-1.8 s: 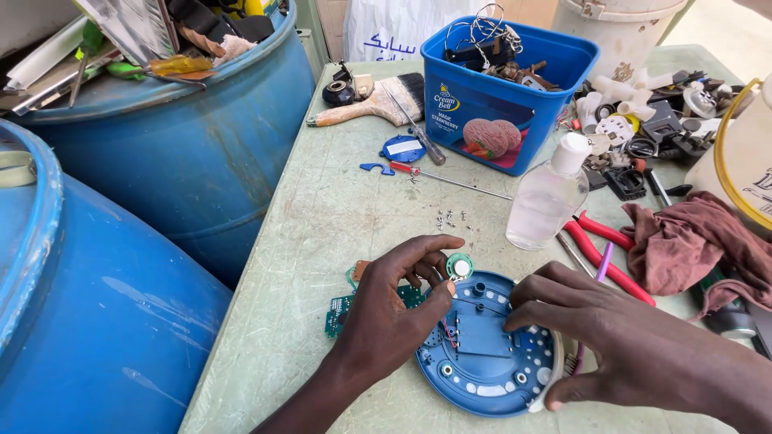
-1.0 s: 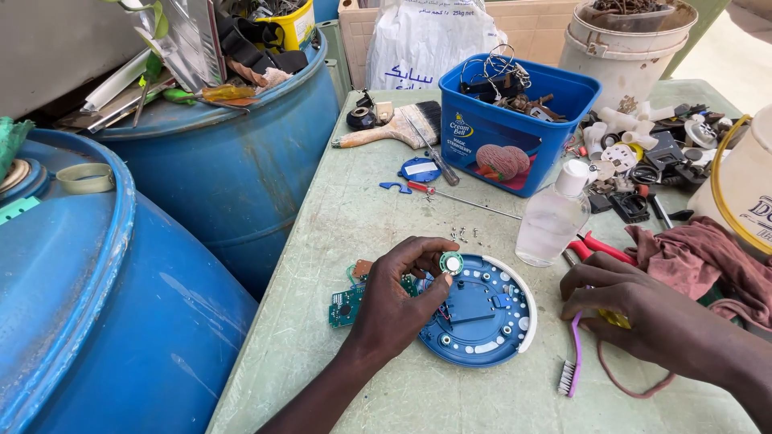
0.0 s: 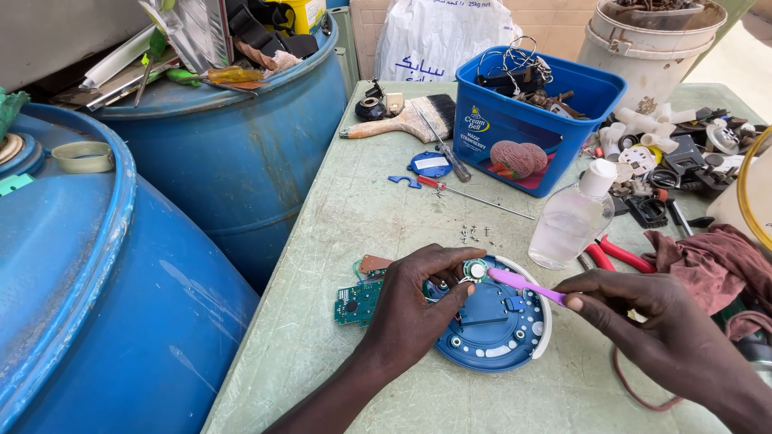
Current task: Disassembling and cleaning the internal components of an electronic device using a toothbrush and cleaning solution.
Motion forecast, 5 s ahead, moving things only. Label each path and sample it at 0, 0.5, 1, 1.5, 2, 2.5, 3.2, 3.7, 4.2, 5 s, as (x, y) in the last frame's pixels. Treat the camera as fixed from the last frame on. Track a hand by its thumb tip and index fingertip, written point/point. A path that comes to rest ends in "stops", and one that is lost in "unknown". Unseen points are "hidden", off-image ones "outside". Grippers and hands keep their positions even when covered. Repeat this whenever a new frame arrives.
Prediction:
purple toothbrush: (543, 291) (526, 297) (522, 298) (521, 298) (551, 289) (533, 296) (538, 297) (556, 285) (562, 281) (592, 290)
small round green speaker: (475, 270) (472, 268) (475, 267) (480, 270) (472, 264) (479, 272) (487, 279) (487, 278) (489, 281) (491, 284)
left hand: (472, 288)/(486, 248) (470, 284)/(481, 255) (472, 285)/(484, 255) (479, 289)/(487, 258) (474, 282)/(479, 253) (479, 290)/(488, 259) (481, 295)/(497, 268) (481, 295)/(497, 265) (482, 297)/(497, 268) (487, 301)/(501, 268)
right hand: (569, 306)/(548, 303) (547, 309)/(531, 310) (539, 306)/(524, 314) (537, 305)/(521, 310) (569, 298)/(552, 306) (550, 302)/(534, 306) (551, 298)/(536, 295) (563, 289)/(548, 285) (571, 287)/(555, 282) (559, 300)/(553, 276)

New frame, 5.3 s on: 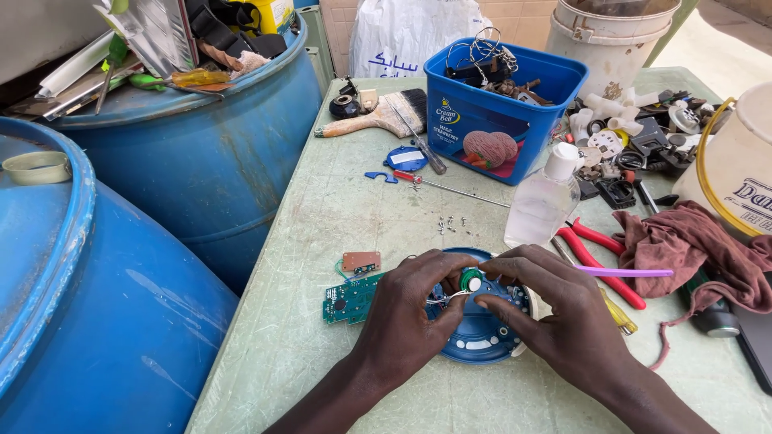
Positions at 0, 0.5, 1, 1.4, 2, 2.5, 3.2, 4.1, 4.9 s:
green circuit board with LCD: (359, 298) (359, 298) (359, 298) (359, 298) (374, 291) (383, 292) (381, 298) (381, 298) (378, 279)
small round green speaker: (472, 281) (477, 289) (477, 287) (477, 287) (471, 290) (466, 296) (434, 289) (426, 265) (427, 261)
small green and brown circuit board: (361, 260) (361, 260) (361, 260) (361, 260) (364, 272) hidden hidden hidden (399, 334)
left hand: (465, 298)/(478, 261) (466, 304)/(475, 280) (472, 304)/(479, 277) (468, 300)/(476, 270) (406, 312)/(406, 259) (401, 326)/(407, 257) (421, 317)/(414, 263) (412, 257)/(417, 258) (390, 226)/(422, 247)
right hand: (477, 303)/(477, 268) (478, 302)/(477, 274) (478, 302)/(474, 270) (478, 304)/(471, 270) (478, 303)/(470, 282) stops

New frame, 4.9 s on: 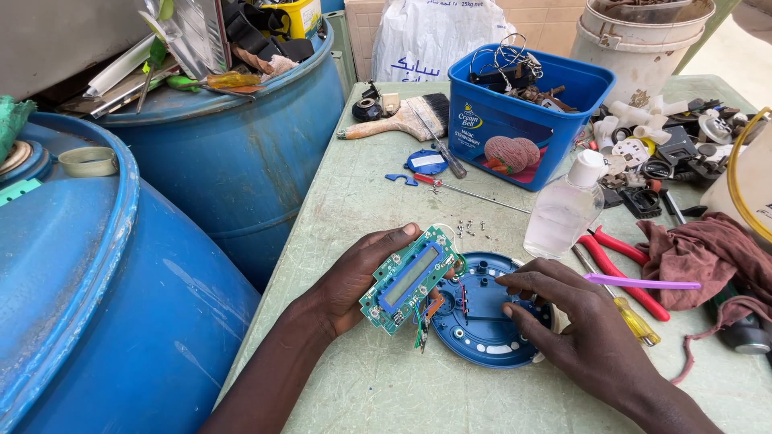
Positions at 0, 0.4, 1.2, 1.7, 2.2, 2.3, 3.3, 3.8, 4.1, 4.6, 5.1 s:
round blue device casing: (490, 311) (490, 311) (460, 292) (456, 287) (456, 288) (456, 288) (420, 289) stops
green circuit board with LCD: (408, 278) (397, 286) (395, 384) (455, 389) (475, 392) (477, 392) (498, 358) (502, 349) (510, 351) stops
small round green speaker: (457, 263) (448, 270) (408, 320) (414, 328) (438, 351) (438, 351) (438, 351) (461, 349) (465, 344) (465, 344) (432, 381)
small green and brown circuit board: (423, 334) (420, 340) (447, 393) (482, 355) hidden hidden (496, 299) stops
left hand: (418, 227)/(447, 249) (406, 235)/(434, 261) (380, 343)/(390, 326) (424, 393)/(414, 343) (411, 422)/(415, 377) (393, 425)/(385, 373) (368, 290)/(357, 277) (463, 348)/(457, 347) (473, 347)/(459, 340) (468, 352)/(458, 352) (429, 384)/(411, 404)
right hand: (505, 308)/(493, 286) (532, 379)/(570, 374) (517, 327)/(525, 324) (516, 362)/(512, 326) (469, 427)/(457, 358) (471, 426)/(457, 355) (519, 387)/(469, 335) (531, 373)/(478, 326) (535, 375)/(482, 330) stops

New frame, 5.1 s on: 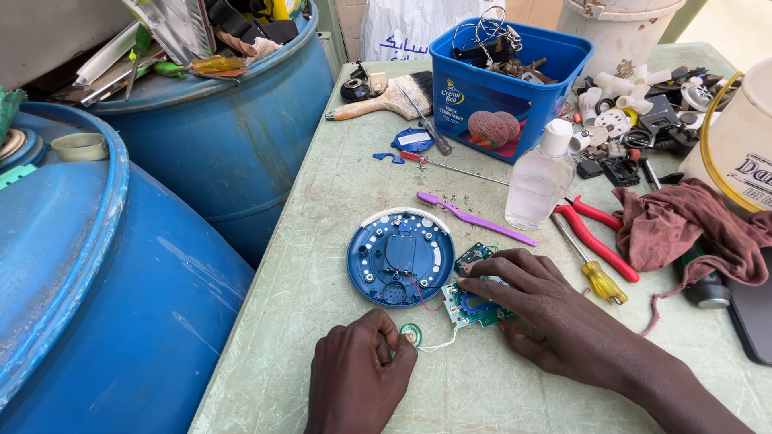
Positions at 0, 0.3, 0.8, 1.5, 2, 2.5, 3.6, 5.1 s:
round blue device casing: (401, 257) (401, 257) (401, 257) (397, 258) (386, 249) (367, 270) (362, 262) (362, 262)
left hand: (409, 338)/(392, 356) (410, 333)/(393, 344) (393, 295)/(384, 295) (351, 287)/(366, 245) (381, 299)/(358, 280) (408, 303)/(378, 303) (431, 269)/(441, 267) (452, 276)/(448, 282)
right hand: (506, 327)/(453, 287) (503, 330)/(453, 296) (494, 338)/(453, 302) (495, 341)/(454, 296) (488, 336)/(452, 286) (490, 330)/(449, 291) (501, 271)/(479, 257) (495, 315)/(477, 277)

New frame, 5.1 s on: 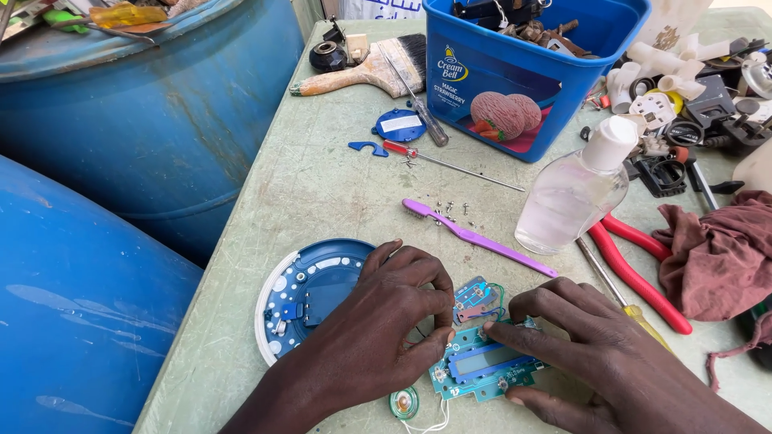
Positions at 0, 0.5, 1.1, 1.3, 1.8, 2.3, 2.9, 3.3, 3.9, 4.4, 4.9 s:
green circuit board with LCD: (490, 358) (480, 366) (480, 366) (480, 366) (489, 365) (496, 347) (505, 342) stops
small green and brown circuit board: (474, 297) (474, 297) (474, 297) (474, 297) (474, 297) (474, 297) (506, 294) (506, 299) (508, 300) (506, 302) (514, 299)
left hand: (449, 335)/(443, 342) (445, 335)/(441, 346) (447, 332)/(441, 343) (445, 331)/(443, 339) (456, 329)/(459, 332) (483, 351)/(479, 332) (499, 343)/(483, 331) (498, 343)/(484, 328) (497, 348)/(485, 329) (498, 349)/(485, 332) (498, 345)/(491, 330)
right hand: (507, 392)/(482, 330) (504, 397)/(480, 337) (507, 396)/(481, 337) (505, 398)/(480, 335) (516, 353)/(488, 304) (517, 352)/(532, 291) (514, 353)/(538, 301) (513, 354)/(538, 303) (515, 358)/(539, 297) (515, 359)/(539, 296) (518, 359)/(540, 269)

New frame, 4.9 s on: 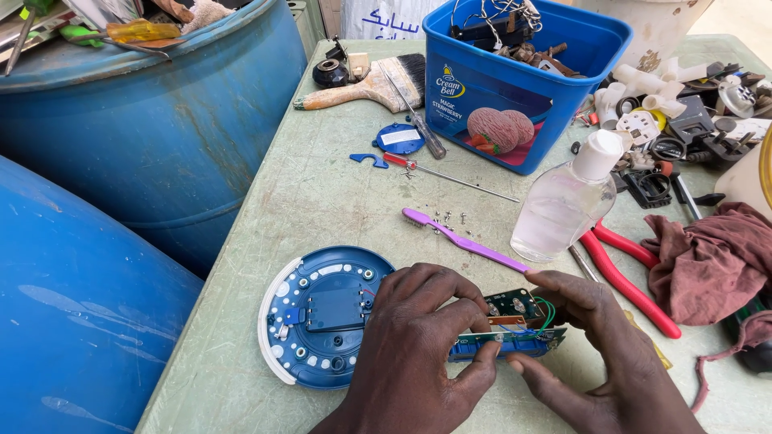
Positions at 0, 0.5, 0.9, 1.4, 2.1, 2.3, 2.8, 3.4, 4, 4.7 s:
green circuit board with LCD: (505, 344) (503, 340) (504, 362) stops
small green and brown circuit board: (510, 305) (512, 298) (504, 301) (496, 299) (510, 285) (517, 289) (520, 296) (520, 295) (511, 290) (511, 293)
left hand: (496, 348)/(489, 334) (484, 336)/(487, 327) (482, 337)/(484, 324) (466, 299)/(483, 277) (494, 282)/(515, 267) (502, 285)/(518, 273) (502, 297)/(519, 279) (499, 296)/(518, 283) (505, 302)/(513, 282) (501, 299)/(515, 289)
right hand: (515, 365)/(535, 276) (539, 325)/(511, 317) (533, 321)/(516, 330) (529, 332)/(513, 329) (545, 302)/(523, 296) (548, 294)/(520, 275) (528, 302)/(514, 300) (527, 303)/(514, 302) (524, 300)/(513, 301) (520, 303)/(510, 298)

